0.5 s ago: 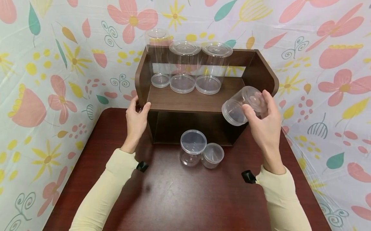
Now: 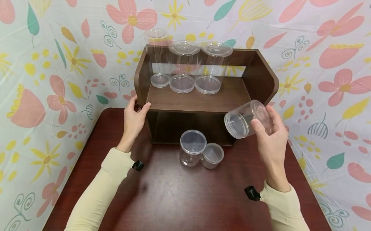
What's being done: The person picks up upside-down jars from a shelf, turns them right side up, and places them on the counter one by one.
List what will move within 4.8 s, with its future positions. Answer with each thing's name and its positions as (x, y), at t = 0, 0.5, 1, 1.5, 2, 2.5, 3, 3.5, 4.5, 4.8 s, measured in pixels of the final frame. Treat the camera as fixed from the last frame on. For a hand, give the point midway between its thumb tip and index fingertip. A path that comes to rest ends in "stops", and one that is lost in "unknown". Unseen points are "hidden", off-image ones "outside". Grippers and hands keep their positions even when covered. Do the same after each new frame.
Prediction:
short clear plastic jar: (247, 119) (240, 129) (230, 132) (219, 134) (206, 136) (196, 137) (192, 137) (188, 134) (169, 125) (168, 126)
left hand: (152, 99) (150, 99) (149, 109) (178, 125) (193, 136) (195, 140) (194, 138) (188, 135) (166, 125) (163, 125)
right hand: (266, 113) (259, 123) (248, 127) (237, 130) (224, 132) (214, 133) (212, 134) (223, 128) (269, 109) (263, 108)

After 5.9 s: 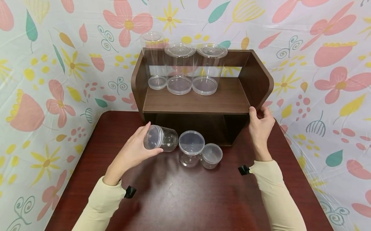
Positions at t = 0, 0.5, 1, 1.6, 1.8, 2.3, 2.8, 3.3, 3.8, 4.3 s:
short clear plastic jar: (161, 139) (163, 146) (167, 151) (169, 153) stops
left hand: (162, 135) (166, 143) (171, 147) (174, 149) (175, 150) (176, 150) (177, 150) (176, 139) (176, 116) (161, 63)

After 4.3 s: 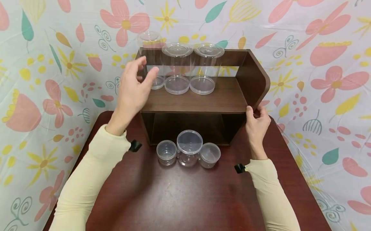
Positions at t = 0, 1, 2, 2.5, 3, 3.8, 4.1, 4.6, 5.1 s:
tall narrow clear plastic jar: (152, 60) (152, 61) (152, 61) (151, 63) (149, 67) (147, 83) (147, 91) (153, 110) (163, 120)
left hand: (158, 63) (152, 28) (156, 32) (155, 33) (151, 36) (142, 55) (137, 66) (140, 88) (147, 100)

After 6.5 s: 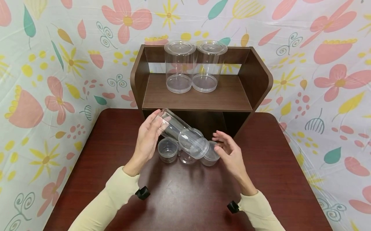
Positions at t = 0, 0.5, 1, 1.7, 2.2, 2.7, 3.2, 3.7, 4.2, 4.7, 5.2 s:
tall narrow clear plastic jar: (183, 133) (187, 135) (190, 134) (193, 136) (207, 130) (228, 127) (246, 125) (259, 128) (265, 128) (256, 133) (243, 139)
left hand: (167, 114) (169, 116) (170, 116) (171, 121) (160, 118) (145, 113) (139, 105) (145, 101) (148, 98) stops
right hand: (221, 140) (211, 146) (209, 146) (215, 144) (233, 137) (257, 129) (278, 124) (291, 123) (293, 121) (275, 124) (255, 130)

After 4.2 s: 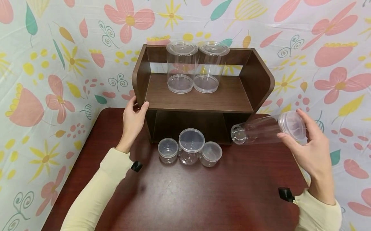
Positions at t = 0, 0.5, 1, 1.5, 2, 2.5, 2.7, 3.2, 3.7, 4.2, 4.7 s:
tall narrow clear plastic jar: (267, 130) (258, 134) (244, 140) (237, 144) (235, 146) stops
right hand: (294, 123) (276, 125) (256, 132) (247, 136) (243, 138) (242, 138) (242, 138) (248, 132) (252, 113) (245, 85) (237, 62)

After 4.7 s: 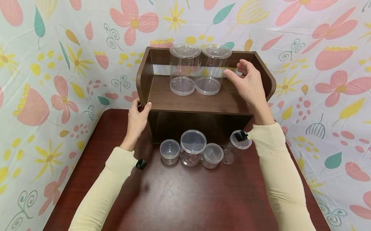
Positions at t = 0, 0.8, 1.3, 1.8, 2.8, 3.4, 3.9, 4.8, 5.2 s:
large wide clear plastic jar: (212, 69) (212, 69) (211, 69) (212, 70) (226, 73) (235, 78) (241, 87) (248, 108) (246, 114)
right hand: (239, 64) (222, 56) (223, 49) (223, 50) (243, 55) (261, 60) (271, 72) (282, 96) (280, 102)

